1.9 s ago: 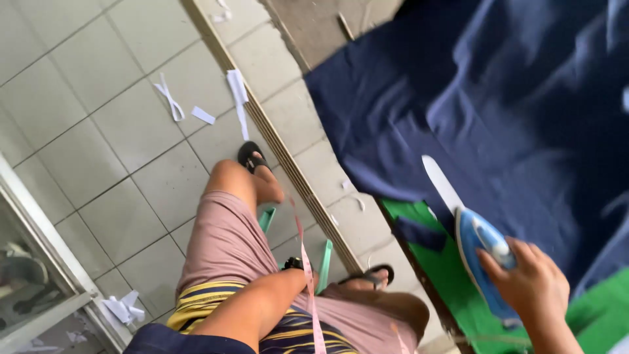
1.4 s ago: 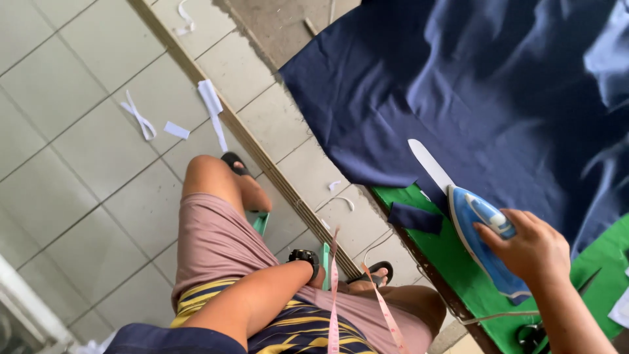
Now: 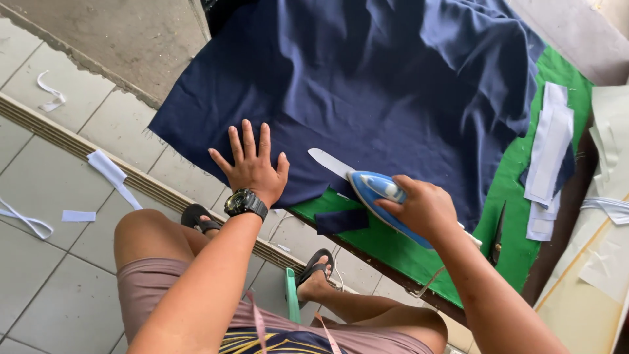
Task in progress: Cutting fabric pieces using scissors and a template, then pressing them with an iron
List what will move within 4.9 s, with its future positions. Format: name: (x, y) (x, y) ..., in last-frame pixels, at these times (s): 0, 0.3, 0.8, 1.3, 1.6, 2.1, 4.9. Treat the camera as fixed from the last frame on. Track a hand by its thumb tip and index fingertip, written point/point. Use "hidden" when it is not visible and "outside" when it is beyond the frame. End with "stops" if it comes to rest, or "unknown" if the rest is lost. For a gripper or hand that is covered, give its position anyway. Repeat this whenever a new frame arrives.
blue and white iron: (391, 204) (358, 180) (335, 162) (338, 167) (320, 152) (375, 188) outside
left hand: (281, 155)/(264, 125) (276, 148)/(251, 120) (274, 150)/(249, 120) (276, 150)/(249, 120) (273, 151)/(249, 120) (275, 151)/(251, 120) (443, 247)/(452, 228)
right hand: (381, 205)/(395, 182) (349, 179)/(365, 157) (319, 155)/(337, 135) (328, 164)/(344, 144) (308, 149)/(323, 129) (365, 189)/(380, 166) outside

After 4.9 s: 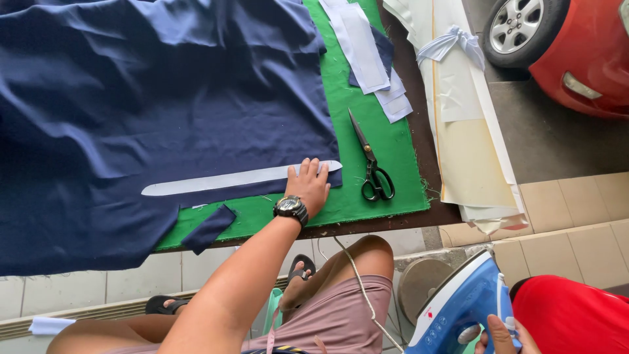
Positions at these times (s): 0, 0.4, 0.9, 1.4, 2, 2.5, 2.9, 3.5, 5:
blue and white iron: (462, 310) (457, 282) (419, 240) (428, 177) (432, 164) (426, 164) stops
black tailor's scissors: (371, 159) (371, 159) (371, 159) (371, 159) (371, 159) (374, 170) (343, 235) (335, 223) (337, 199)
large navy fabric: (157, 113) (161, 114) (160, 113) (170, 110) (167, 113) (166, 111) (168, 106) (163, 108) (167, 101)
long white rounded template strip: (241, 178) (241, 177) (242, 175) (238, 179) (246, 181) (244, 179) (240, 179) (238, 177) (256, 173)
left hand: (329, 184)/(325, 164) (307, 185)/(304, 185) (300, 182)/(298, 178) (300, 186)/(298, 183) (298, 181)/(295, 178) (296, 176)/(294, 172) (292, 171)/(292, 168) (288, 170)/(288, 167) (293, 176)/(290, 175)
right hand: (490, 309)/(489, 326) (477, 276)/(493, 265) (439, 225)/(443, 215) (423, 163)/(437, 150) (388, 167)/(396, 156) (366, 200)/(383, 181) (333, 273)/(353, 246) (328, 257)/(341, 229) (325, 220)/(344, 200)

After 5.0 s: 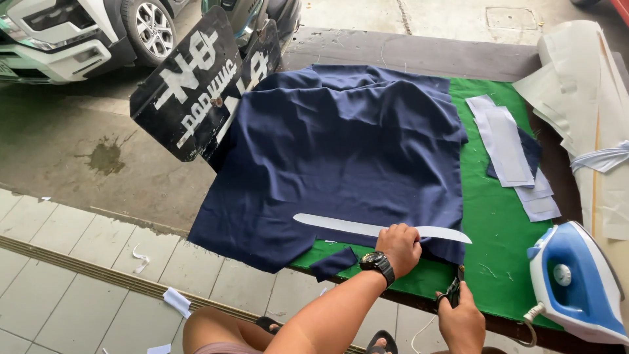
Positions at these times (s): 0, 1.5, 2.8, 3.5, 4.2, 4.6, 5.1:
black tailor's scissors: (458, 280) (486, 294) (495, 205) stops
left hand: (418, 243)/(416, 241) (398, 257)/(390, 227) (396, 264)/(385, 231) (453, 276)/(438, 240) (470, 281)/(460, 244) stops
right hand: (441, 296)/(464, 284) (467, 321)/(486, 309) (478, 252)/(483, 257) (521, 256)/(528, 252) (535, 261)/(539, 261) (477, 252)/(481, 254) (481, 254)/(485, 251)

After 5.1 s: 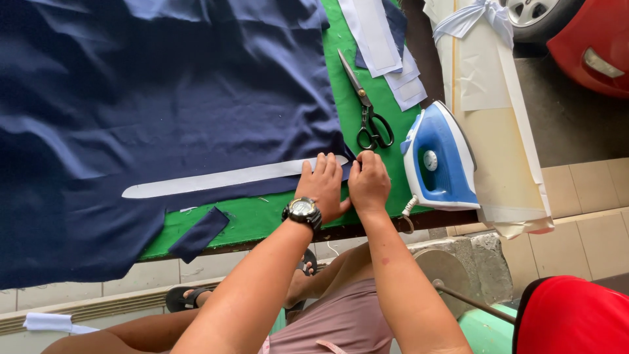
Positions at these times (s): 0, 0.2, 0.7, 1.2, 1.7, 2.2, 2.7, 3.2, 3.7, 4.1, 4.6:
black tailor's scissors: (366, 103) (366, 103) (366, 103) (366, 103) (366, 103) (366, 103) (366, 103) (359, 101) (361, 95) (397, 88) (419, 115)
large navy fabric: (157, 103) (160, 107) (165, 104) (168, 107) (147, 113) (158, 97) (169, 73) (150, 50) (143, 68) (141, 68) (136, 43)
left hand: (350, 201)/(337, 161) (343, 180)/(339, 154) (345, 196)/(336, 159) (345, 196)/(336, 158) (346, 196)/(335, 159) (342, 189)/(333, 152) (356, 170)/(347, 159) (346, 159)/(340, 162) (339, 174)/(333, 166) (343, 177)/(340, 172) (350, 162)/(347, 167)
right hand: (357, 164)/(360, 160) (357, 164)/(363, 158) (346, 150)/(346, 148) (347, 148)/(354, 140) (350, 149)/(359, 141) (358, 158)/(361, 150) (355, 156)/(361, 153) (369, 126)/(371, 103) (362, 118)/(368, 104) (415, 114)/(416, 112) (450, 136)/(441, 127)

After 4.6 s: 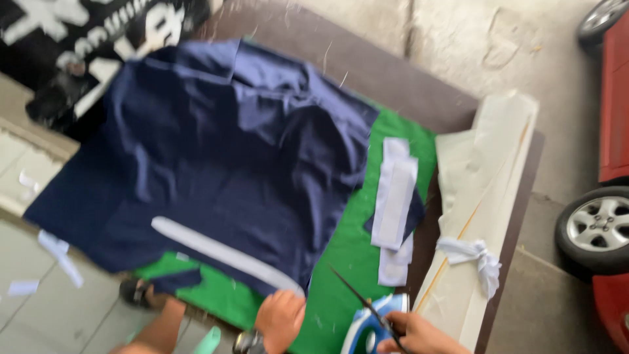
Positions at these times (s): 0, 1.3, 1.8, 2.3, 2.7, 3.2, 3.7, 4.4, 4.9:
black tailor's scissors: (371, 309) (350, 306) (333, 294) (319, 284) (308, 275) (289, 265) (270, 251) (239, 240) (215, 230)
large navy fabric: (216, 157) (224, 182) (223, 176) (224, 176) (221, 176) (220, 174) (224, 167) (223, 166) (217, 162)
left hand: (304, 306)/(299, 308) (306, 315)/(302, 317) (307, 318)/(301, 320) (308, 319)/(303, 322) (307, 321)/(304, 322) (306, 321)/(301, 326) (306, 324)/(302, 328) (310, 330)/(303, 331) (303, 332)/(299, 335)
right hand: (378, 346)/(380, 332) (361, 339)/(367, 330) (341, 320)/(345, 314) (330, 310)/(334, 305) (319, 302)/(323, 295) (300, 291)/(303, 283) (279, 276)/(286, 271) (247, 263)/(260, 255) (225, 252)/(236, 245)

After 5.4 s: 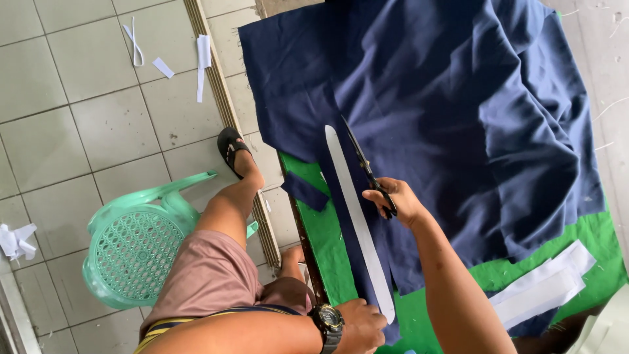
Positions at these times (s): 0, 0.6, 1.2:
black tailor's scissors: (368, 168) (367, 168) (330, 220)
large navy fabric: (428, 133) (424, 128) (415, 120)
long white rounded template strip: (360, 224) (358, 222) (349, 202)
left hand: (375, 344)/(369, 340) (365, 340)/(365, 328) (300, 158)/(300, 157)
right hand: (365, 194)/(369, 188) (364, 195)/(379, 197) (322, 253)/(325, 244)

